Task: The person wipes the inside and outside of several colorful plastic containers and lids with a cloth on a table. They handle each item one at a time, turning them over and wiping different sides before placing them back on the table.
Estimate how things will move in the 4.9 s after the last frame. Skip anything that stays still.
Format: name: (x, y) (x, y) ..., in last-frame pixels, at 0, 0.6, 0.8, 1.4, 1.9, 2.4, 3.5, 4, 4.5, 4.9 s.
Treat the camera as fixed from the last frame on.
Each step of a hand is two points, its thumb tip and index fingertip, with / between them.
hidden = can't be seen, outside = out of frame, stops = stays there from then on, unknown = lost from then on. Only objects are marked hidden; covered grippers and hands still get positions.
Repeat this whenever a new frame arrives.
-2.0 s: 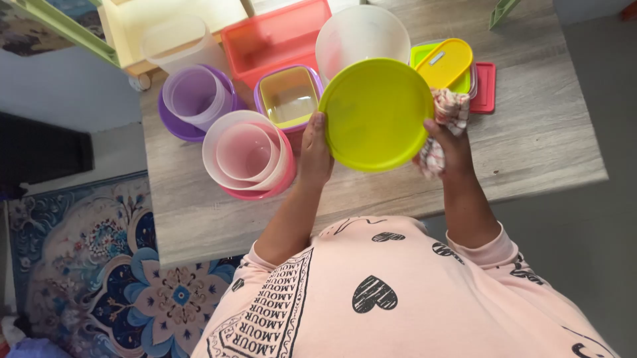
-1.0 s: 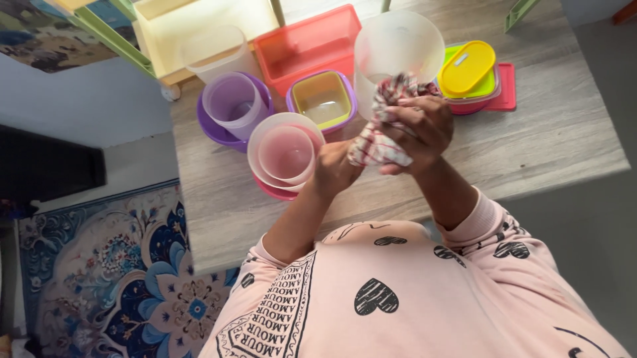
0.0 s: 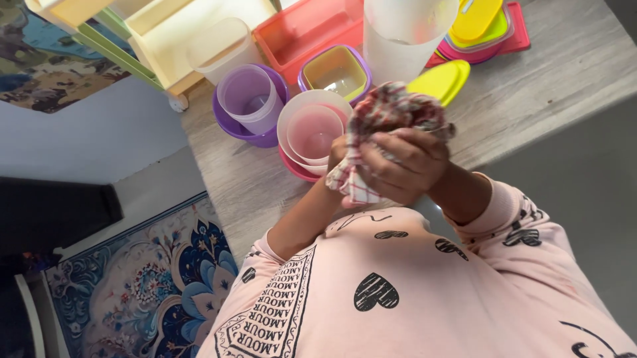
round lime green lid: (430, 87) (453, 80) (439, 75) (399, 142) (427, 88) (435, 74) (475, 79) (436, 80) (418, 133) (378, 155)
checkered cloth: (378, 129) (389, 117) (385, 128) (437, 125) (390, 144) (390, 122) (478, 88) (473, 123) (461, 136) (457, 119)
left hand: (381, 150)/(387, 124) (372, 147)/(376, 129) (372, 155)/(370, 136) (388, 174)/(389, 147) (376, 164)/(377, 147) (374, 164)/(370, 142) (436, 119)/(435, 103) (395, 112)/(392, 106) (386, 148)/(386, 144) (356, 164)/(354, 155)
right hand: (353, 184)/(364, 161) (375, 151)/(374, 130) (377, 148)/(383, 145) (426, 146)/(439, 122) (384, 157)/(387, 155) (362, 177)/(373, 157) (503, 42)/(464, 54) (472, 112)/(477, 110) (452, 113)/(439, 108) (400, 126)/(395, 122)

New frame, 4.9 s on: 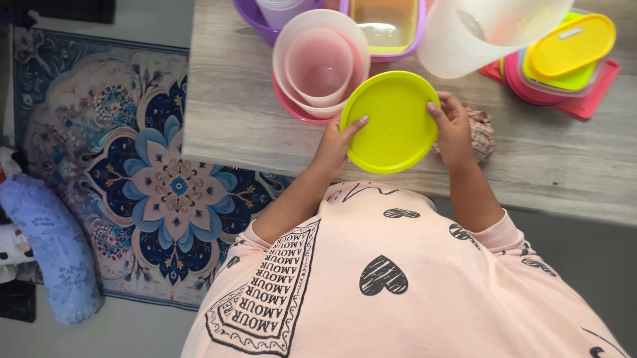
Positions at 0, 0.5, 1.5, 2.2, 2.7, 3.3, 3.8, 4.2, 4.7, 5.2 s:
round lime green lid: (391, 122) (370, 105) (540, 145) (564, 136) (566, 143) stops
checkered cloth: (478, 134) (478, 134) (478, 134) (478, 134) (478, 134) (478, 134) (478, 134) (470, 125) (462, 115) (475, 109)
yellow oval lid: (571, 45) (571, 45) (571, 45) (571, 45) (571, 45) (604, 54) (606, 73) (471, 111) (401, 97) (415, 94)
left hand: (364, 119)/(366, 108) (331, 102)/(342, 83) (506, 116)/(516, 103) (510, 138)/(531, 103) (555, 103)/(572, 68) (586, 85)/(596, 21) (577, 114)/(582, 50) (451, 75)/(486, 85) (384, 58)/(432, 71) (402, 60)/(441, 70)
right hand: (428, 103)/(426, 95) (428, 91)/(434, 79) (479, 179)/(486, 159) (509, 171)/(514, 153) (553, 115)/(575, 89) (579, 73)/(591, 44) (609, 83)/outside (486, 104)/(511, 76) (415, 123)/(433, 91) (477, 99)/(490, 87)

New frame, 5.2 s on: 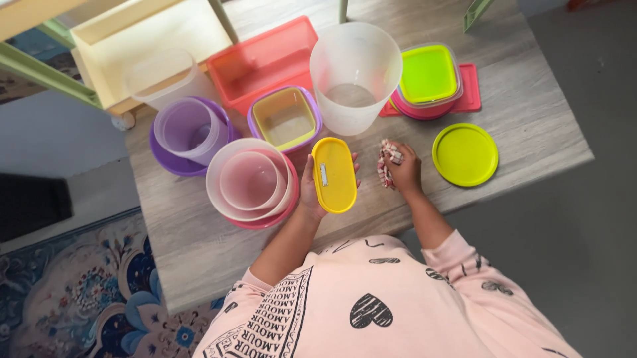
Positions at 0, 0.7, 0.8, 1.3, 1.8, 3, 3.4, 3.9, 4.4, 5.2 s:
checkered cloth: (389, 162) (348, 173) (356, 154) (353, 154) (343, 148) (339, 139) (342, 132) (351, 138) (392, 166) (367, 130)
yellow oval lid: (333, 175) (345, 161) (355, 177) (356, 183) (363, 182) (357, 181) (359, 180) (361, 185) (357, 160) (373, 171)
left hand: (309, 156)/(343, 150) (324, 155)/(358, 147) (336, 156)/(367, 148) (334, 161)/(362, 149) (344, 164)/(364, 152) (330, 155)/(355, 139) (330, 153)/(357, 135) (330, 161)/(365, 141) (343, 145)/(341, 126) (339, 145)/(361, 123)
right hand: (386, 155)/(389, 142) (337, 186)/(339, 163) (344, 166)/(349, 142) (347, 162)/(346, 139) (344, 168)/(340, 147) (337, 155)/(336, 122) (327, 180)/(327, 144) (329, 187)/(333, 149) (379, 170)/(388, 128) (340, 154)/(344, 120)

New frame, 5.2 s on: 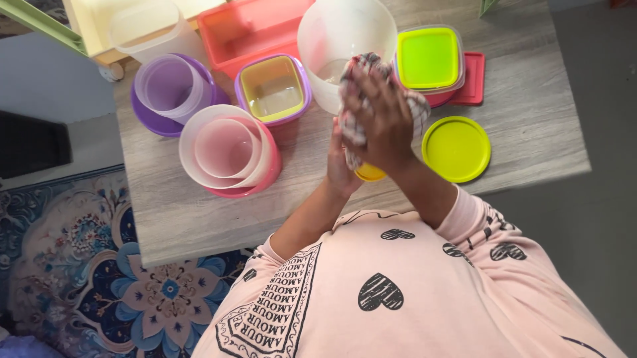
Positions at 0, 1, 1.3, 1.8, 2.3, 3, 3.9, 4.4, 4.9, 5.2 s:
checkered cloth: (366, 104) (392, 98) (349, 133) (302, 146) (338, 143) (355, 167) (361, 155) stops
yellow oval lid: (369, 149) (389, 149) (358, 119) (317, 137) (294, 184) (302, 177) (452, 128) (440, 139) (454, 142) (454, 142)
square lime green lid: (428, 58) (428, 58) (428, 58) (428, 58) (428, 58) (428, 58) (428, 58) (428, 58) (428, 58) outside
left hand: (336, 119)/(361, 97) (365, 124)/(385, 104) (328, 122)/(350, 99) (284, 137)/(314, 121) (271, 163)/(305, 166) (277, 157)/(307, 155) (449, 142)/(452, 133) (442, 161)/(451, 154) (433, 95)/(428, 77) (434, 79)/(421, 58)
right hand: (335, 130)/(341, 92) (371, 119)/(375, 86) (334, 171)/(331, 137) (288, 187)/(283, 156) (328, 122)/(333, 126) (325, 145)/(338, 127) (475, 153)/(479, 145) (450, 167)/(448, 147) (451, 108)/(454, 86) (445, 88)/(455, 60)

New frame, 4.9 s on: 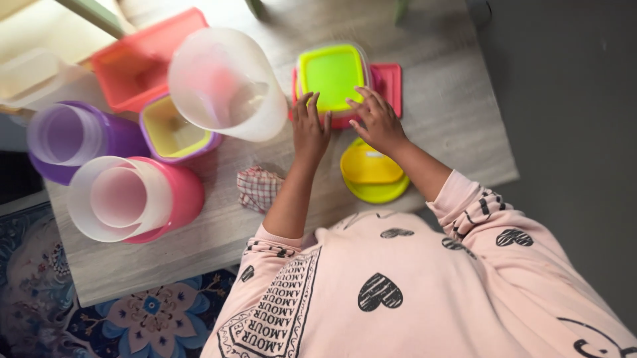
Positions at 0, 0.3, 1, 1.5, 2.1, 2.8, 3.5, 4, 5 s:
checkered cloth: (260, 189) (260, 189) (260, 189) (260, 189) (252, 183) (258, 176) (187, 200) (176, 191) (167, 184)
square lime green lid: (331, 78) (338, 74) (348, 88) (318, 142) (224, 198) (239, 183) (239, 174) (222, 169) (226, 168)
left hand: (329, 113)/(317, 95) (327, 94)/(307, 74) (324, 103)/(304, 84) (261, 148)/(276, 133) (163, 221)/(184, 203) (173, 198)/(194, 184) (175, 186)/(200, 177) (153, 191)/(181, 178) (160, 190)/(185, 175)
right hand: (353, 123)/(350, 100) (348, 98)/(352, 66) (371, 91)/(367, 72) (343, 144)/(333, 127) (247, 195)/(234, 167) (262, 181)/(260, 161) (195, 203)/(190, 174) (186, 193)/(177, 168) (187, 175)/(161, 164)

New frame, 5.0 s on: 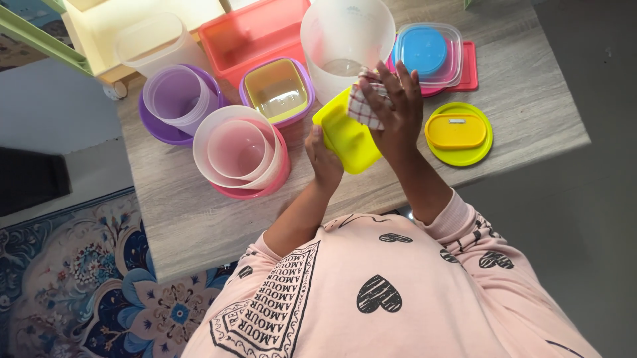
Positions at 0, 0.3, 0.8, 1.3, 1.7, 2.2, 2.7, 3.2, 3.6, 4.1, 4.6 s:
checkered cloth: (368, 101) (341, 149) (351, 145) (367, 144) (401, 100) (402, 111) (398, 97) (378, 96) (342, 117) (346, 134) (413, 146)
square lime green lid: (354, 127) (362, 122) (361, 132) (368, 141) (385, 132) (392, 131) (378, 129) (368, 125) (367, 128) (340, 137) (371, 132)
left hand: (316, 128)/(339, 118) (312, 131)/(334, 118) (329, 140)/(328, 129) (331, 138)/(349, 142) (347, 124)/(365, 126) (355, 133)/(371, 126) (343, 133)/(361, 132) (328, 132)/(349, 131) (334, 138)/(329, 129) (308, 119)/(313, 105) (337, 109)/(346, 104)
right hand: (366, 106)/(362, 85) (344, 153)/(330, 138) (354, 152)/(342, 136) (369, 153)/(357, 141) (401, 116)/(385, 100) (393, 136)/(389, 106) (391, 114)/(383, 97) (374, 111)/(364, 96) (342, 126)/(332, 115) (354, 170)/(335, 132) (403, 114)/(387, 107)

